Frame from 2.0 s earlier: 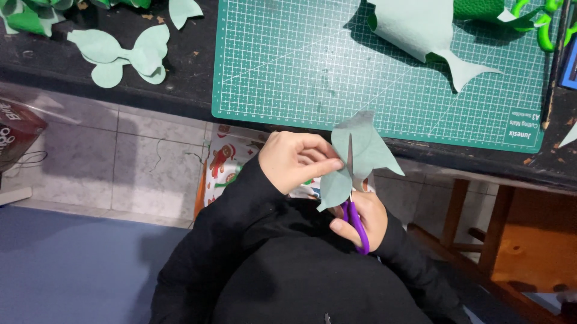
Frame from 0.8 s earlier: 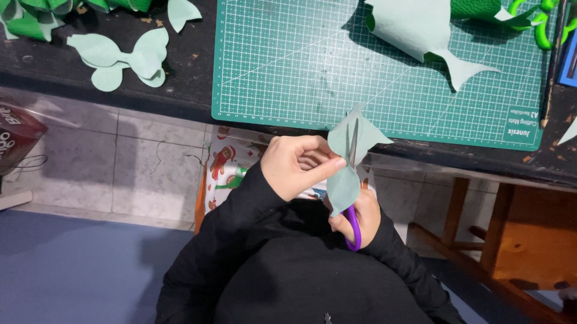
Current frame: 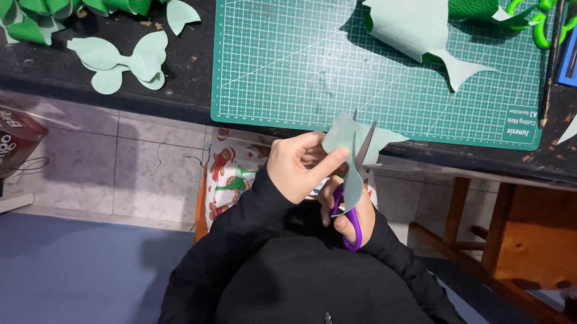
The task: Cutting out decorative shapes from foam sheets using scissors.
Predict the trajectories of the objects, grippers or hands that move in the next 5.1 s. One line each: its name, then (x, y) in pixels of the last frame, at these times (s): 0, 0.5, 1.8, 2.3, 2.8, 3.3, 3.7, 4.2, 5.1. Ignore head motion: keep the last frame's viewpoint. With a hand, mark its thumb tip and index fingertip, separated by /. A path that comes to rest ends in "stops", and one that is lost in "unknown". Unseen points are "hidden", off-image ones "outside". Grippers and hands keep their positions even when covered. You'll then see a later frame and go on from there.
mint green bow-shaped foam cutout: (349, 162) (349, 163) (347, 166) (346, 167) (344, 169) (342, 176) (340, 178) (336, 176) (333, 172)
narrow mint green foam offcut: (382, 140) (384, 139) (379, 142) (383, 151) (379, 152) (381, 162) (378, 163) (373, 160) (369, 170)
left hand: (343, 155)/(339, 155) (344, 155)/(341, 152) (337, 155)/(341, 148) (338, 158)/(341, 156) (336, 155)/(332, 159) (338, 162)/(334, 164) (336, 164)/(333, 167) (334, 151)/(332, 157) (337, 153)/(339, 156)
right hand: (338, 224)/(332, 208) (340, 222)/(327, 203) (342, 225)/(334, 209) (347, 223)/(335, 208) (344, 223)/(333, 211) (354, 225)/(334, 211) (352, 227)/(336, 216) (348, 229)/(334, 206) (349, 228)/(348, 213)

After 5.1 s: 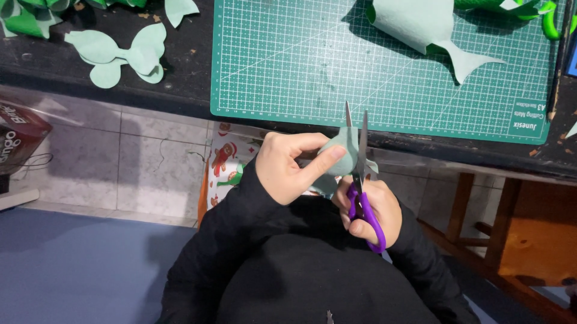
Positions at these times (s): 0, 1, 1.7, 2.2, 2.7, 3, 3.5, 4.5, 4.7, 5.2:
purple-handled scissors: (358, 182) (358, 179) (361, 182) (363, 181) (362, 178) (359, 164) (356, 116) (572, 141) (540, 135) (507, 104)
mint green bow-shaped foam cutout: (334, 169) (335, 169) (333, 172) (335, 177) (340, 170) (347, 160) (347, 104) (144, 142) (133, 104) (130, 87)
narrow mint green foam offcut: (371, 167) (368, 168) hidden hidden hidden (372, 159) (375, 103) (355, 88) stops
left hand: (339, 151)/(341, 153) (341, 154)/(344, 151) (341, 159)/(340, 158) (344, 165)/(344, 162) (347, 157)/(345, 159) (350, 140)/(347, 146) (350, 72)/(352, 83) (152, 115)/(124, 109) (169, 89)/(129, 71) (130, 90)/(82, 16)
right hand: (351, 227)/(350, 211) (351, 227)/(354, 211) (356, 230)/(365, 215) (359, 230)/(368, 215) (355, 225)/(366, 213) (348, 210)/(351, 198) (333, 157)/(341, 152) (498, 153)/(519, 149) (490, 156)/(521, 143) (535, 144)/(551, 100)

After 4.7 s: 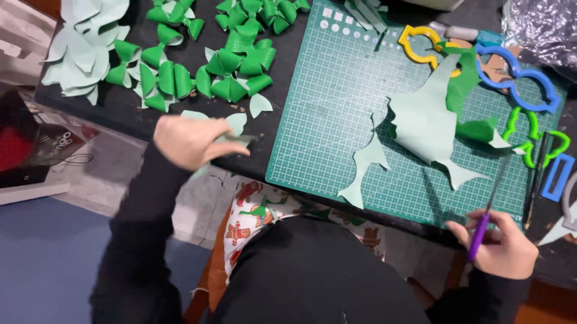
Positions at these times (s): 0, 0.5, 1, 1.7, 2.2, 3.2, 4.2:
purple-handled scissors: (487, 212) (472, 184) stops
mint green bow-shaped foam cutout: (216, 151) (214, 138) stops
cream fabric zippered pouch: (433, 4) (433, 4) outside outside outside outside outside
teal glue tube with white cap: hidden hidden hidden outside (385, 15) (373, 45) (371, 49)
left hand: (243, 146)/(221, 133) (234, 154)/(226, 119) (397, 28)/outside (373, 25)/(375, 19) (373, 6)/(375, 7) (380, 11)/(389, 2) (375, 9)/outside
right hand: (453, 221)/(475, 215) (488, 218)/(500, 187) outside outside (416, 20)/outside (439, 1)/outside outside

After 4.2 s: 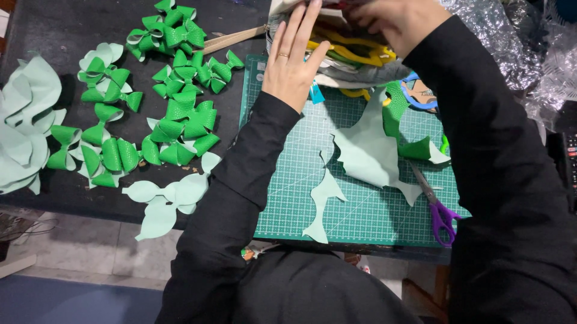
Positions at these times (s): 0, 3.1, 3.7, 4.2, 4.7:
left hand: (310, 59)/(323, 42) (312, 63)/(313, 60) stops
right hand: (381, 25)/(358, 17) (348, 16)/(355, 8) (360, 45)/(366, 37) unknown

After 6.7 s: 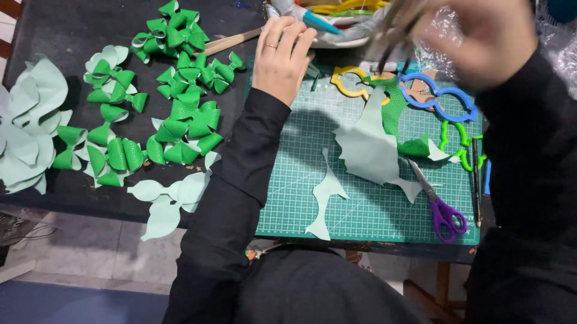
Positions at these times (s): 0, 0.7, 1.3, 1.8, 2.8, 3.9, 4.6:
cream fabric zippered pouch: (334, 20) (333, 24) (324, 28) (329, 29) (335, 36) stops
teal glue tube with white cap: (314, 20) (327, 13) (311, 3) (315, 12) (321, 29) (323, 31) (327, 27)
left hand: (309, 56)/(311, 30) (304, 52)/(310, 46) (306, 54)/(307, 54) (302, 53)/(305, 55) (304, 56)/(320, 39) (305, 52)/(322, 37) (306, 51)/(316, 33)

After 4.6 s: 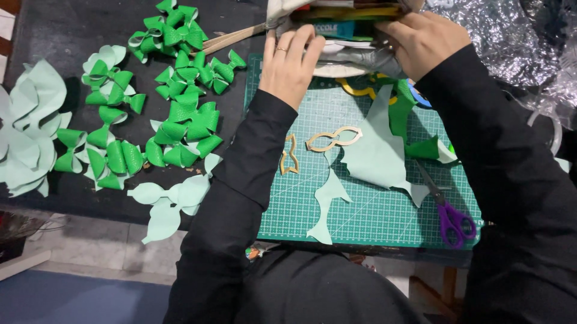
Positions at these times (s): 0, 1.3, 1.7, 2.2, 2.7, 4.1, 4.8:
teal glue tube with white cap: (328, 30) (316, 33) stops
left hand: (308, 53)/(318, 36) (306, 52)/(316, 40) (307, 52)/(317, 41) (307, 50)/(316, 42) (307, 49)/(314, 43) (310, 54)/(311, 51) (314, 58)/(317, 57)
right hand: (401, 39)/(390, 27) (386, 38)/(387, 35) (349, 42)/(352, 35) (340, 42)/(350, 36) (339, 36)/(348, 31) (382, 65)/(384, 56) (375, 38)/(378, 34)

